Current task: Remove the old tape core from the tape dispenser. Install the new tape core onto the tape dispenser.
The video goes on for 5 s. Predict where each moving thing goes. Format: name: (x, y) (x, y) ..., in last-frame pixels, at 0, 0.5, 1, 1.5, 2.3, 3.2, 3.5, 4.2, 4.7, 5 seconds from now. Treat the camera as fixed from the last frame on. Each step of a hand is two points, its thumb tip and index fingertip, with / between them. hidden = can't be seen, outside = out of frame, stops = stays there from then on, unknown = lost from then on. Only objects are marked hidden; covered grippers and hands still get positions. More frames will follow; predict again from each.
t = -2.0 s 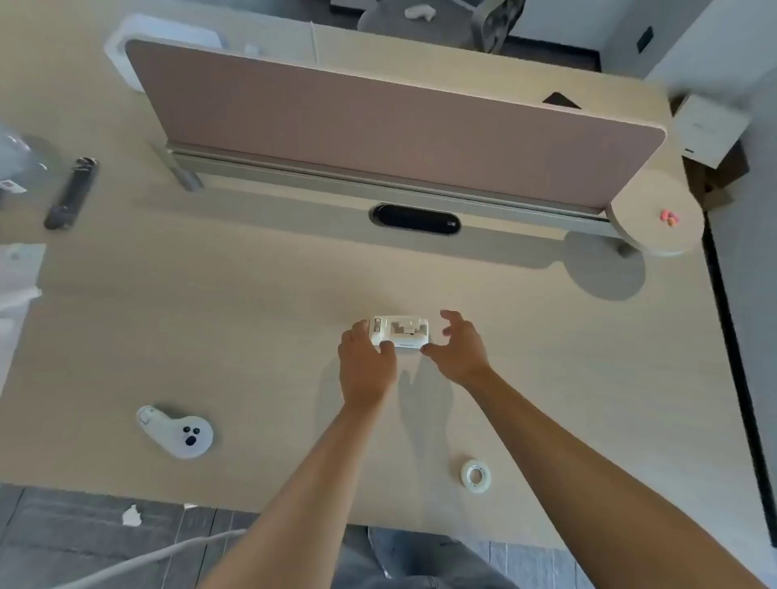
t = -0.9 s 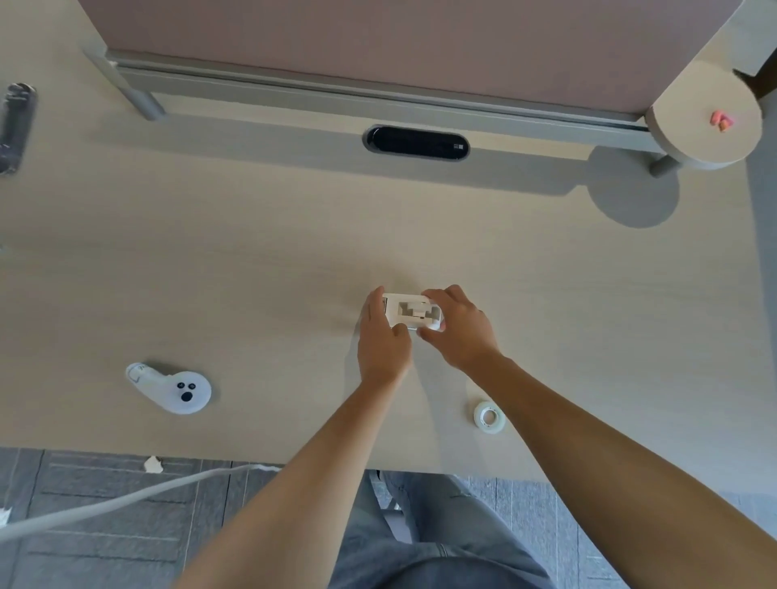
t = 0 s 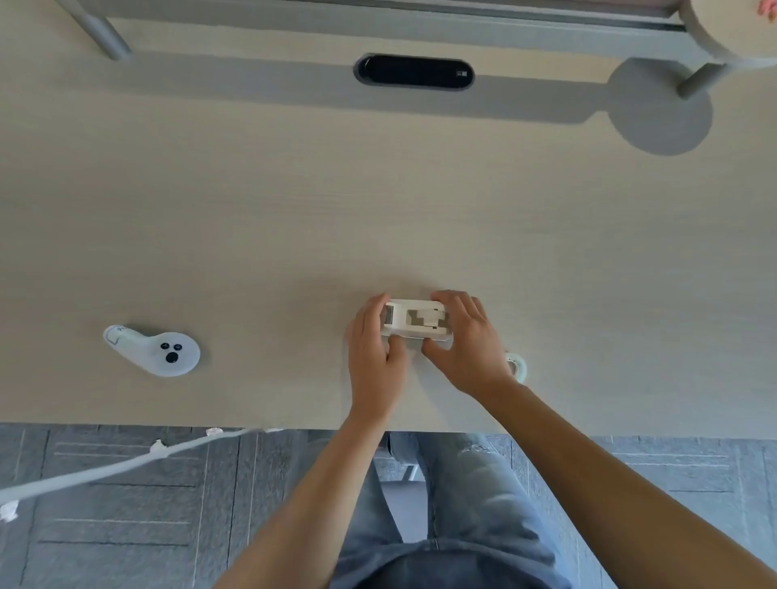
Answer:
white tape dispenser: (415, 319) (418, 319) (416, 360) (418, 361) (426, 389) stops
empty white tape core ring: hidden (430, 314) (428, 343) (426, 349) (453, 394) (518, 486) (531, 495) (564, 496) (598, 459) (549, 489)
small white square spindle: hidden (431, 319) (430, 347) (428, 345) (461, 366) (525, 427) (542, 427) (612, 427) (623, 425) (615, 420)
left hand: (388, 338)/(386, 296) (394, 337)/(382, 300) (412, 371)/(376, 328) (410, 370)/(374, 330) (442, 408)/(430, 382) (509, 429)/(516, 426) (529, 439)/(530, 436) (561, 424)/(561, 419) (586, 382)/(587, 380) (557, 388)/(564, 375)
right hand: (426, 342)/(434, 301) (432, 345)/(442, 301) (449, 352)/(451, 327) (429, 342)/(428, 341) (474, 365)/(457, 365) (536, 434)/(536, 428) (541, 437)/(550, 428) (613, 435)/(615, 427) (630, 436)/(626, 427) (620, 430)/(618, 422)

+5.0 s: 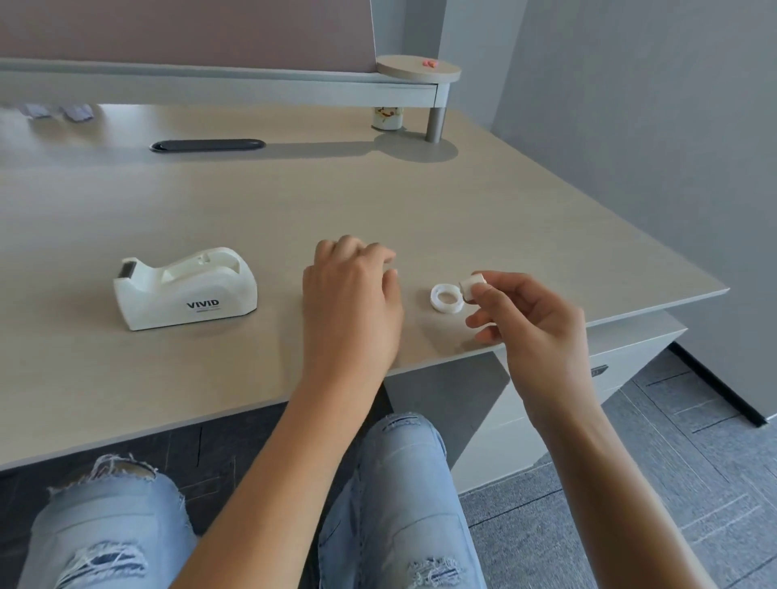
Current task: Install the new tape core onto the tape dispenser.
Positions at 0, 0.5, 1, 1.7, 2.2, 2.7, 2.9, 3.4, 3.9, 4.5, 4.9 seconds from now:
clear tape roll: (330, 304) (334, 304) (342, 348) (288, 273) (282, 243) (283, 270) (289, 275) (298, 278) (302, 283) (303, 295) (301, 301)
small white square spindle: (472, 287) (396, 290) (397, 297) (358, 283) (308, 262) (303, 269) (304, 274) (308, 276) (306, 285) (305, 296) (301, 301)
left hand: (383, 271)/(386, 258) (320, 332)/(323, 296) (350, 402)/(344, 354) (291, 275)/(298, 268) (263, 259)/(290, 245) (255, 268)/(289, 258) (260, 274)/(296, 267) (272, 289)/(299, 272) (297, 301)/(301, 286) (287, 308)/(293, 288) (283, 312)/(290, 292)
right hand: (483, 291)/(476, 285) (403, 291)/(402, 289) (402, 294)/(402, 293) (363, 304)/(365, 279) (317, 287)/(314, 253) (314, 291)/(302, 260) (315, 297)/(303, 264) (322, 274)/(331, 248) (325, 289)/(315, 281) (318, 300)/(315, 290) (315, 302)/(317, 292)

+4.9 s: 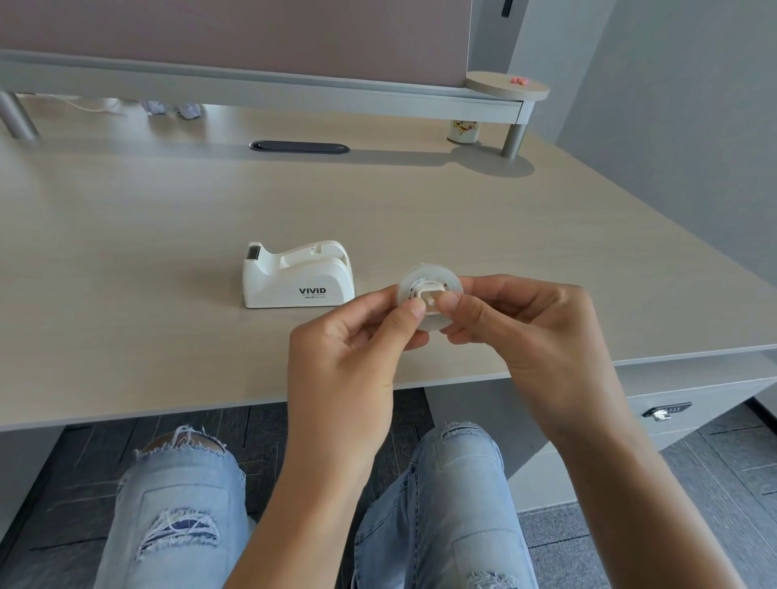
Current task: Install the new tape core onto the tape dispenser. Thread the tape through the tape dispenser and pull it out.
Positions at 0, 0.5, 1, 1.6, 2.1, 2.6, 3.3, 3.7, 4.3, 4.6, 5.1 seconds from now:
white tape dispenser: (297, 279) (297, 279) (297, 279) (297, 279) (297, 279) (297, 279) (297, 279) (297, 279) (286, 267) stops
clear tape roll: (430, 296) (428, 303) (435, 306) (431, 306) (358, 266) (322, 223) (321, 242) (316, 243) stops
small white square spindle: (430, 296) (428, 303) (435, 308) (431, 308) (359, 274) (320, 228) (319, 249) (314, 250) stops
left hand: (415, 304)/(420, 287) (414, 310)/(414, 293) (419, 320)/(430, 308) (415, 316)/(417, 299) (335, 277)/(331, 253) (256, 253)/(236, 226) (296, 250)/(306, 235) (284, 254)/(291, 237) (259, 258)/(250, 231) (260, 259)/(251, 231) (263, 263)/(250, 235)
right hand: (448, 298)/(444, 290) (449, 304)/(440, 297) (457, 309)/(442, 308) (449, 310)/(438, 295) (362, 273)/(362, 256) (326, 234)/(325, 218) (325, 250)/(327, 239) (319, 245)/(319, 238) (312, 244)/(303, 244) (314, 236)/(310, 232) (328, 244)/(321, 236)

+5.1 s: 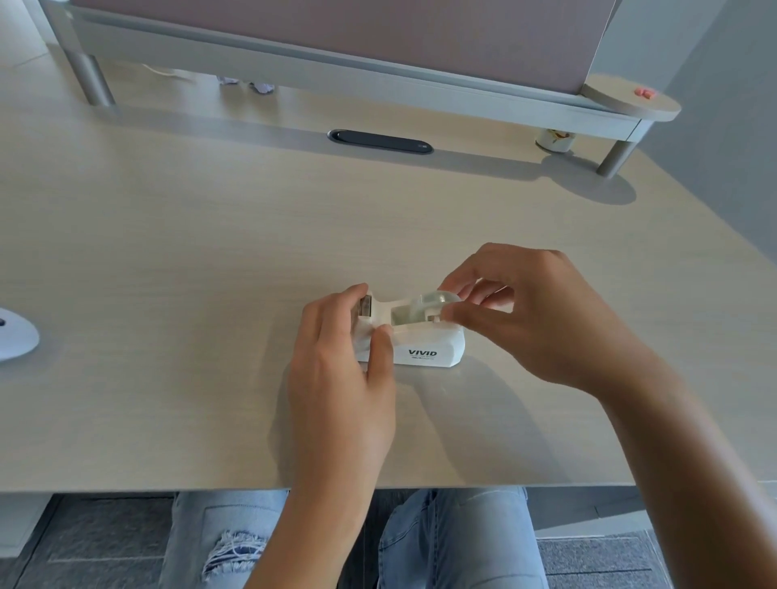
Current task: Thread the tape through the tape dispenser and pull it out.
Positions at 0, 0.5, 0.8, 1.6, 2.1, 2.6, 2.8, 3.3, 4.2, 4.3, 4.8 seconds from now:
white tape dispenser: (410, 340) (410, 340) (409, 339) (408, 341) (442, 348) (452, 349) (455, 350) (452, 350) (458, 354) (452, 353) (440, 348)
left hand: (380, 323)/(368, 288) (378, 324)/(366, 288) (376, 323)/(367, 287) (379, 325)/(372, 284) (416, 322)/(415, 304) (427, 321)/(437, 295) (438, 315)/(444, 291) (438, 300)/(447, 303) (433, 284)/(427, 291) (420, 283)/(415, 283) (411, 284)/(414, 250)
right hand: (453, 309)/(445, 299) (450, 312)/(443, 301) (449, 312)/(442, 304) (422, 309)/(417, 288) (456, 316)/(450, 302) (453, 313)/(451, 303) (452, 313)/(452, 303) (457, 313)/(450, 303) (457, 313)/(450, 306) (455, 312)/(449, 304) (451, 310)/(447, 307)

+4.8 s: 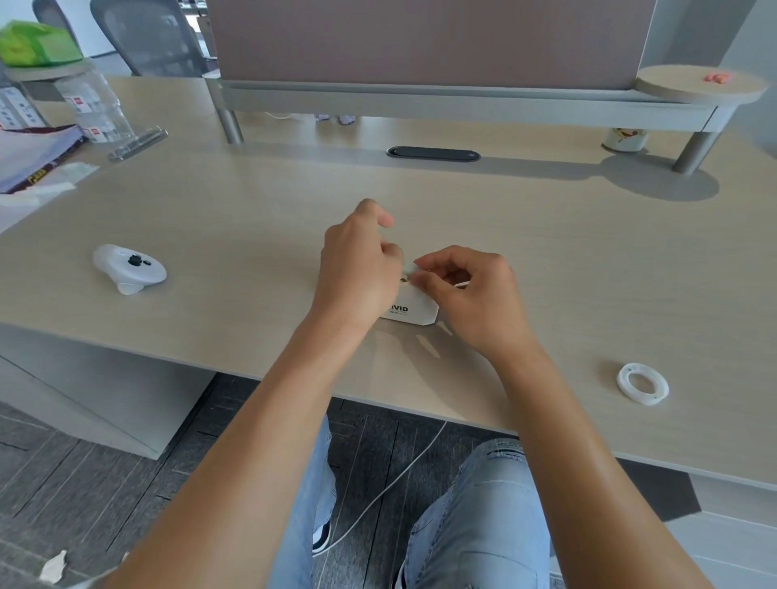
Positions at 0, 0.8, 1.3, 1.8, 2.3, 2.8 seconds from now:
white tape dispenser: (409, 304) (398, 303) (385, 300) (378, 297) stops
left hand: (377, 244)/(387, 221) (362, 246)/(380, 222) (329, 249)/(340, 224) (309, 256)/(320, 235) (324, 271)/(328, 255) (334, 247)/(322, 250)
right hand: (419, 273)/(419, 271) (402, 269)/(408, 257) (385, 264)/(400, 265) (382, 264)/(392, 266) (389, 267)/(394, 265) (388, 266)/(394, 266)

